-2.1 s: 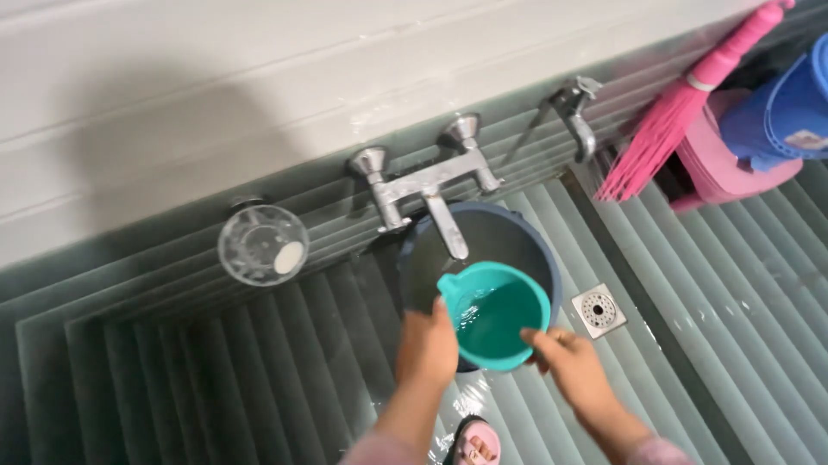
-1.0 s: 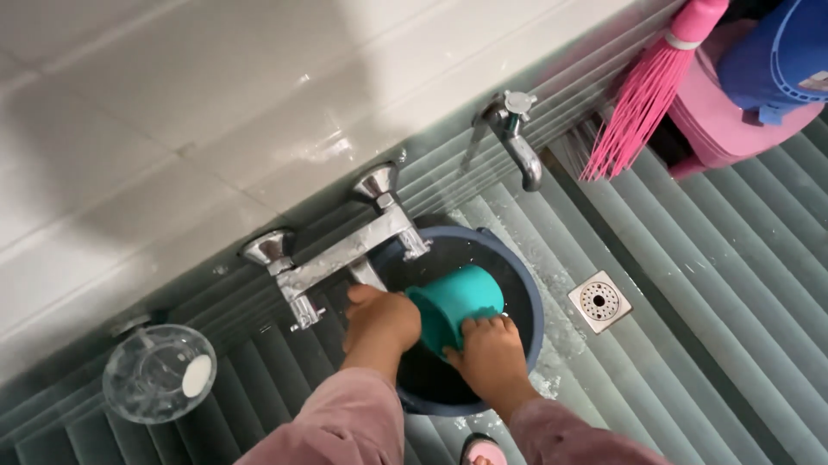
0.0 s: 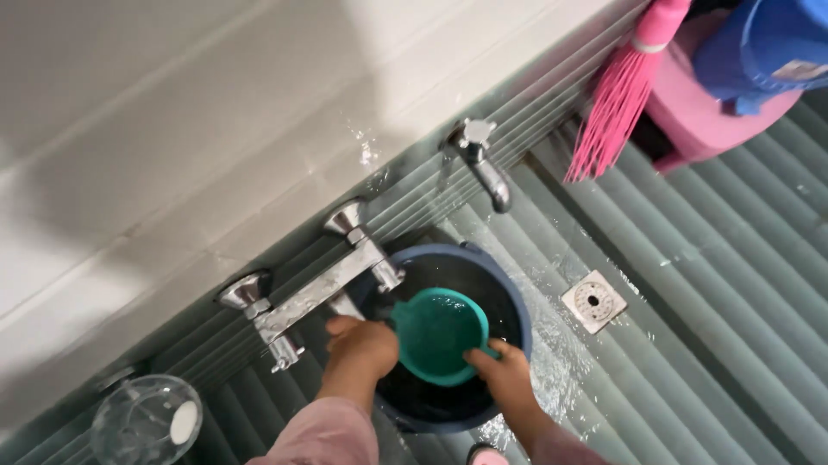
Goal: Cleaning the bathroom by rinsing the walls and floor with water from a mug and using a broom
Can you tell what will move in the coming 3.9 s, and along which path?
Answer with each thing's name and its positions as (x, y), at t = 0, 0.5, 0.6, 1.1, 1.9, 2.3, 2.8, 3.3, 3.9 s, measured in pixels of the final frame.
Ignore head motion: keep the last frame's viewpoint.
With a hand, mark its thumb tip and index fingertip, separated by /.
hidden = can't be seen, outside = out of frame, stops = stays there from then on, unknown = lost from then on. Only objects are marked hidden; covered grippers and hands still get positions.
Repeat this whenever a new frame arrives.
teal plastic mug: (440, 336) (554, 247) (559, 211) (551, 248) (430, 332) (350, 347) (467, 383) (490, 363) (471, 343)
left hand: (380, 329)/(342, 338) (381, 329)/(349, 337) (379, 334)/(347, 338) (378, 339)/(352, 331) (336, 322)/(347, 333) (338, 300)/(349, 311) (381, 299)/(375, 317) (382, 323)/(361, 326) (383, 333)/(358, 331)
right hand: (468, 356)/(471, 354) (596, 274)/(606, 288) (598, 224)/(609, 240) (604, 260)/(631, 277) (491, 336)/(508, 352) (396, 349)/(435, 359) (497, 381)/(529, 405) (535, 377)/(552, 398) (472, 367)/(493, 361)

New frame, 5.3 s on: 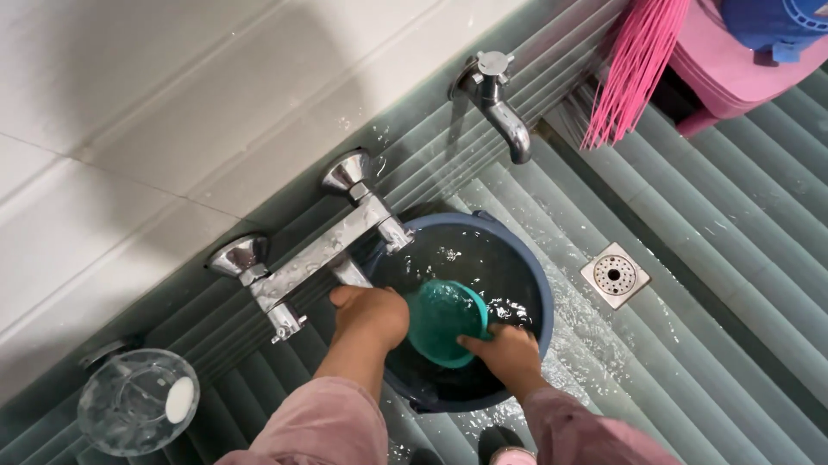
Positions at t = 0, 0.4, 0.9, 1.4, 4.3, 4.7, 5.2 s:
left hand: (385, 290)/(352, 308) (384, 292)/(352, 308) (386, 297)/(353, 310) (384, 289)/(353, 306) (329, 397)/(320, 426) (302, 390)/(333, 358) outside
right hand: (460, 340)/(486, 348) (463, 339)/(479, 351) (459, 347)/(483, 341) (444, 338)/(460, 343) unknown

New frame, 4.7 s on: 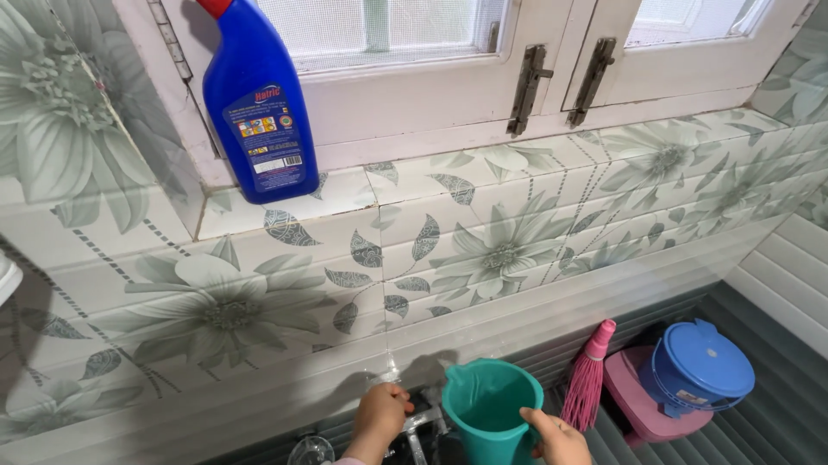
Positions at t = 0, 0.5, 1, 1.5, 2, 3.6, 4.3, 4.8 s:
teal plastic mug: (492, 409) outside outside hidden hidden hidden hidden hidden
left hand: (403, 396)/(408, 396) (288, 452)/outside outside unknown

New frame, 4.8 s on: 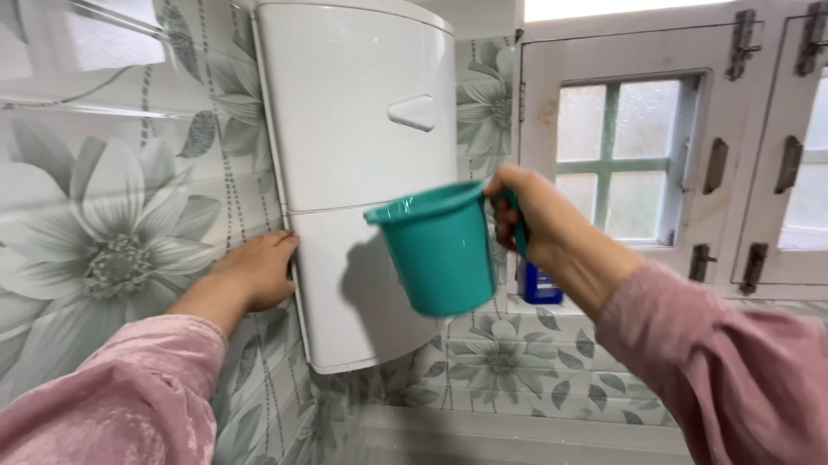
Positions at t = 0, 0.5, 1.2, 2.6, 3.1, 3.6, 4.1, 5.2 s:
teal plastic mug: (437, 248) (493, 290) (487, 209) (477, 182) (538, 367) (476, 407) (290, 223) (391, 215)
left hand: (293, 284)/(296, 241) (299, 297)/(299, 236) (292, 303)/(303, 234) (272, 286)/(297, 234) (275, 289)/(303, 238) (232, 349)/(245, 338) outside/(50, 229) (78, 355)/(94, 283)
right hand: (485, 189)/(504, 198) (508, 210)/(528, 216) (538, 162)/(557, 165) (525, 124)/(548, 130) (568, 313)/(588, 322) (510, 343)/(536, 349) (339, 115)/(372, 135) (397, 163)/(414, 173)

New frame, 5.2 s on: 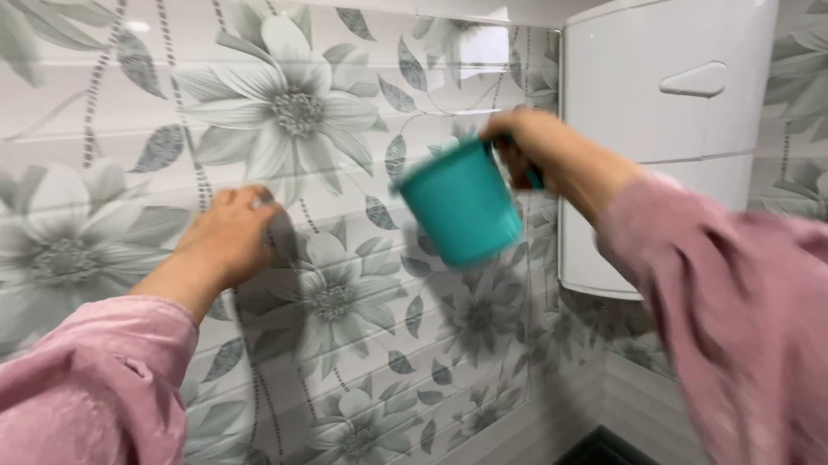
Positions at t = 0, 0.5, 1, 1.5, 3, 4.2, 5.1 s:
teal plastic mug: (461, 203) (446, 289) (422, 334) (279, 246) outside outside outside
left hand: (260, 256)/(279, 218) (183, 265)/(226, 221) (62, 338)/(136, 272) (3, 360)/(70, 275) (116, 338)/(142, 288) (511, 424)/(512, 399) outside
right hand: (480, 146)/(499, 158) (476, 228)/(496, 243) (428, 246)/(445, 262) (303, 161)/(318, 182) (449, 405)/(472, 441) outside outside

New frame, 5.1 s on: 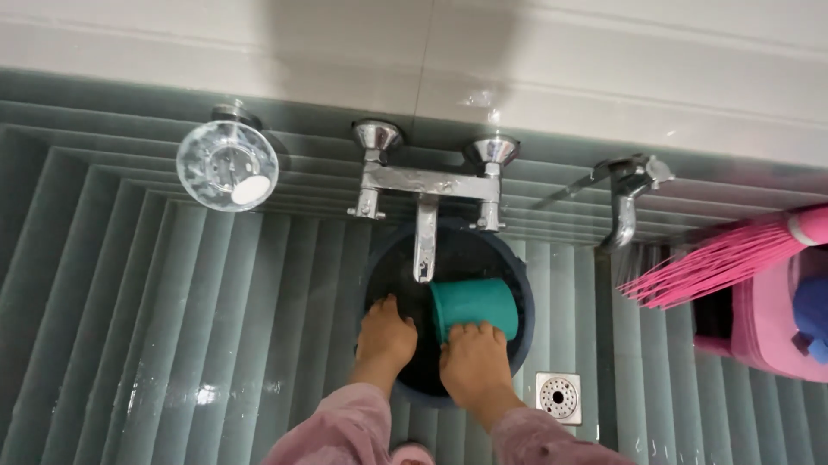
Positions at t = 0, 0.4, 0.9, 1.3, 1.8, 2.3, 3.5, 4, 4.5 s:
teal plastic mug: (474, 310) (453, 310) (428, 341) (300, 459) hidden hidden hidden hidden hidden
left hand: (403, 316)/(391, 296) (404, 328)/(386, 303) (383, 326)/(375, 314) (234, 444)/(241, 431) unknown
right hand: (446, 345)/(455, 343) (445, 334)/(459, 344) (476, 367)/(477, 376) outside unknown

